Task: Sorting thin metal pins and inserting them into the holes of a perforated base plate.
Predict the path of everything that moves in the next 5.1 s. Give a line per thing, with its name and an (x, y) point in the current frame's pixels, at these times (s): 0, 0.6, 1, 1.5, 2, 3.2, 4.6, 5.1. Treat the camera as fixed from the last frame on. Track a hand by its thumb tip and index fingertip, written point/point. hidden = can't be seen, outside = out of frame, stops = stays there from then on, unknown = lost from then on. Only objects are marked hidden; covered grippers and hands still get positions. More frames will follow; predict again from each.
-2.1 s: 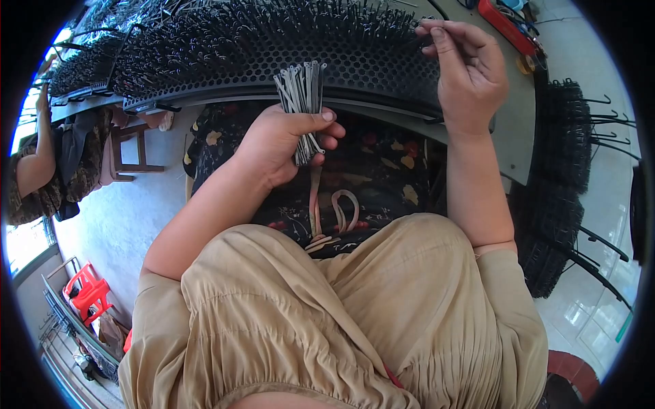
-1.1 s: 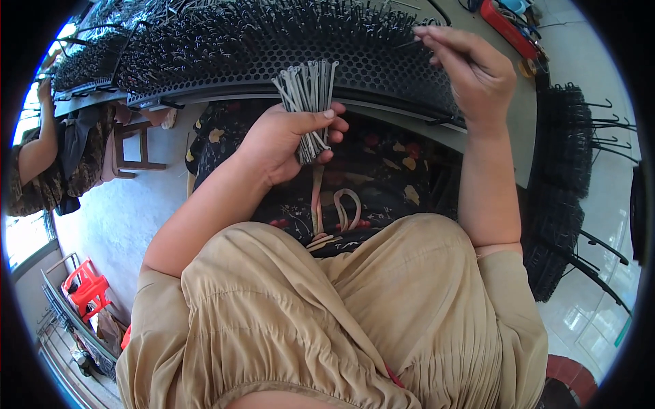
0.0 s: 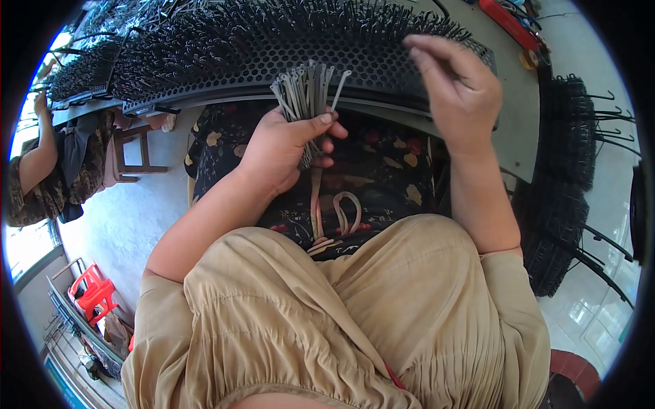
bundle of thin metal pins: (307, 106) (322, 105) (320, 104) (329, 99) (328, 106) (320, 104) (314, 106) (313, 106)
thin metal pin: (339, 90) (425, 36) (416, 31) hidden hidden hidden hidden hidden
small bunch of metal pins: hidden hidden hidden hidden (373, 111) (456, 52) (418, 32) (415, 30)
left hand: (330, 117)/(333, 115) (341, 114)/(349, 111) (337, 112)/(343, 109) (352, 115)/(353, 114) (354, 121)/(359, 111) (340, 117)/(344, 116) (335, 119)/(339, 118) unknown
right hand: (415, 53)/(410, 35) (441, 34)/(457, 24) (416, 32)/(425, 20) (383, 79)/(388, 49) (378, 92)/(379, 72) (485, 53)/(492, 45) (436, 29)/(431, 19) (430, 32)/(424, 19)

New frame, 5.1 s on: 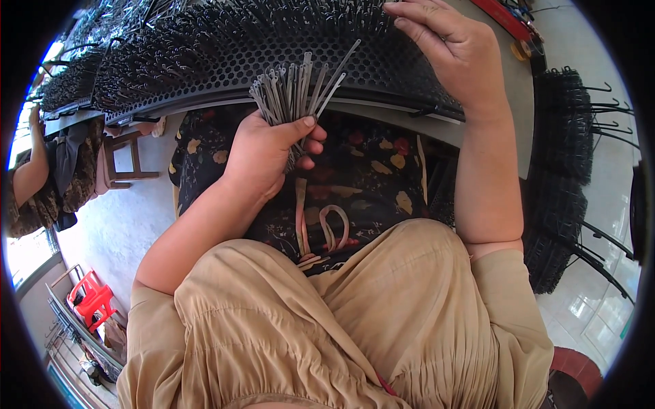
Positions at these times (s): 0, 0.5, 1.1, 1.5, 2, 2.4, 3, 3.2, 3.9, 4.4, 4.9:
bundle of thin metal pins: (286, 107) (285, 107) (307, 112) (301, 115) (303, 114) (304, 117) (290, 111) (278, 114) (219, 123) (215, 122) (220, 121)
thin metal pin: (338, 70) (338, 69) (393, 58) (447, 42) hidden hidden hidden hidden hidden hidden hidden
thin metal pin: hidden hidden (356, 111) (348, 114) (351, 108) (458, 51) hidden hidden hidden hidden hidden
thin metal pin: hidden hidden hidden hidden hidden hidden (329, 96) (317, 100) (202, 34) hidden hidden
small bunch of metal pins: hidden hidden hidden hidden hidden hidden hidden hidden hidden (224, 104) (226, 58)
right hand: (404, 19)/(397, 6) (397, 29)/outside (442, 41)/(446, 31) (457, 38)/(486, 35) (400, 76)/(405, 59) (477, 48)/(507, 50) (423, 47)/(429, 37) (320, 100)/(318, 84) (214, 9)/(193, 2) (236, 74)/(234, 72) (261, 24)/(255, 14)

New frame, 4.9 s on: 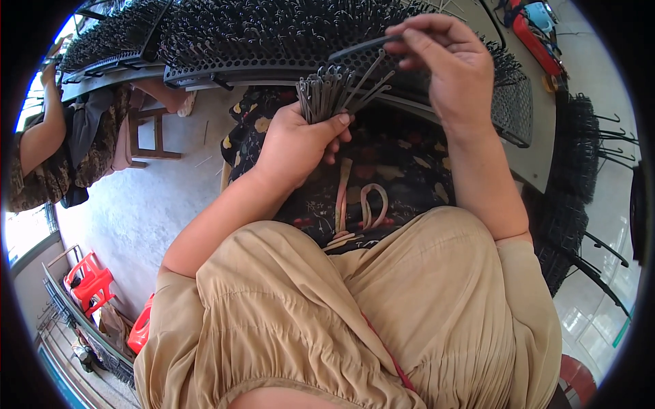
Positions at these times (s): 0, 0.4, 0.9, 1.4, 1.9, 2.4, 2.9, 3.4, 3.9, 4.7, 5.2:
bundle of thin metal pins: (322, 102) (320, 102) (323, 102) (321, 101) (318, 99) (318, 100) (324, 101) (339, 104) (338, 102) (338, 93) (345, 99)
small bunch of metal pins: (366, 46) (417, 32) (407, 47) (401, 21) (389, 33) (379, 18) hidden hidden hidden hidden hidden
thin metal pin: hidden (353, 79) (355, 79) (351, 78) (347, 75) (347, 75) (353, 76) (376, 75) (432, 30) hidden hidden
thin metal pin: hidden hidden hidden hidden hidden hidden hidden hidden hidden (386, 86) (426, 55)
left hand: (347, 117)/(347, 120) (341, 115)/(344, 120) (345, 117)/(345, 122) (341, 116)/(342, 121) (340, 113)/(341, 118) (340, 115)/(341, 119) (345, 115)/(347, 120) (363, 118)/(360, 123) (364, 118)/(361, 125) (366, 107)/(366, 110) (371, 115)/(372, 119)
right hand: (413, 32)/(406, 20) (451, 23)/(456, 12) (450, 17)/(450, 10) (441, 5)/(444, 2) (416, 16)/(415, 9) (388, 15)/(388, 4) (389, 26)/(390, 13) (414, 48)/(411, 28) (446, 19)/(464, 9) (408, 67)/(408, 51) (445, 36)/(455, 25)

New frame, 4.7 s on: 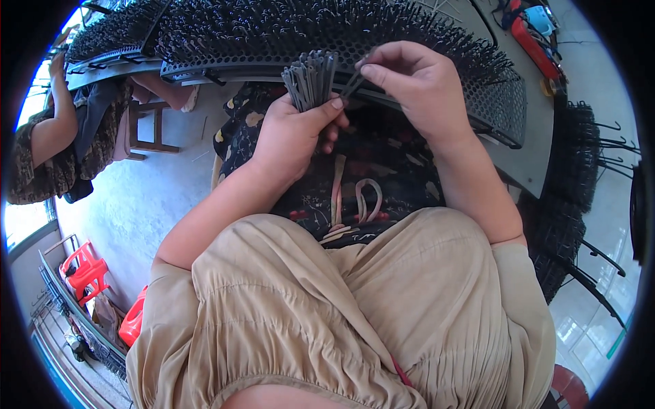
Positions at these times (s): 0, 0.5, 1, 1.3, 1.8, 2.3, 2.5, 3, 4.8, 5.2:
bundle of thin metal pins: (311, 88) (320, 94) (316, 93) (314, 92) (335, 90) (334, 90) (341, 84) (344, 84) (331, 86) (332, 87)
thin metal pin: (354, 80) (393, 49) (397, 21) hidden hidden hidden hidden hidden hidden hidden
thin metal pin: hidden (363, 89) (359, 86) (357, 84) (399, 47) hidden hidden hidden hidden hidden
small bunch of metal pins: hidden hidden hidden hidden hidden hidden (372, 77) (383, 92) (413, 25) hidden
right hand: (373, 61)/(375, 46) (410, 29)/(421, 18) (406, 18)/(413, 9) (391, 28)/(390, 12) (419, 26)/(433, 7) (395, 35)/(397, 27) (380, 70)/(382, 50) (409, 63)/(410, 46) (430, 27)/(429, 13) (409, 30)/(398, 12)

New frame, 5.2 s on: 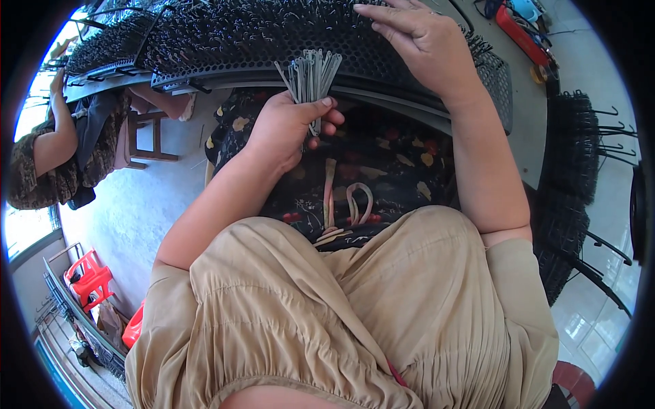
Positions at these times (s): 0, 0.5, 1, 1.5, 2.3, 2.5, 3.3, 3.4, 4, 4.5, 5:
small bunch of metal pins: hidden hidden hidden hidden hidden hidden (352, 90) (351, 89) (371, 91) (421, 47) (419, 45)
left hand: (328, 100)/(332, 104) (330, 99)/(334, 103) (328, 101)/(330, 104) (327, 102)/(330, 105) (329, 102)/(332, 104) (326, 102)/(330, 105) (339, 108)/(346, 105) (338, 107)/(345, 104) (344, 107)/(348, 106) (340, 109)/(340, 113) (336, 108)/(338, 112)
right hand: (380, 22)/(368, 6) (366, 33)/(379, 26) (365, 23)/(367, 17) (362, 31)/(361, 27) (374, 11)/(374, 3) (375, 22)/(377, 17) (360, 80)/(360, 62) (359, 79)/(359, 61) (396, 65)/(397, 51) (460, 43)/(466, 34) (460, 43)/(464, 34)

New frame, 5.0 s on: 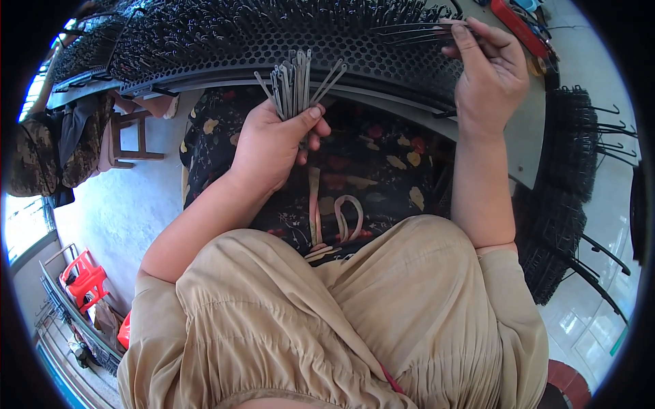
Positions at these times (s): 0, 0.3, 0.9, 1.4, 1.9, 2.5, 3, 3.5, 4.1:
small bunch of metal pins: (418, 33) (424, 29) (420, 35) (406, 24) (381, 11) (378, 16) (380, 10) hidden hidden
right hand: (468, 32)/(473, 22) (477, 31)/(484, 22) (458, 31)/(463, 21) (433, 9)/(439, 6) (392, 8)/outside (391, 11)/outside (395, 13)/outside (404, 26)/(402, 6) (414, 26)/(404, 9)

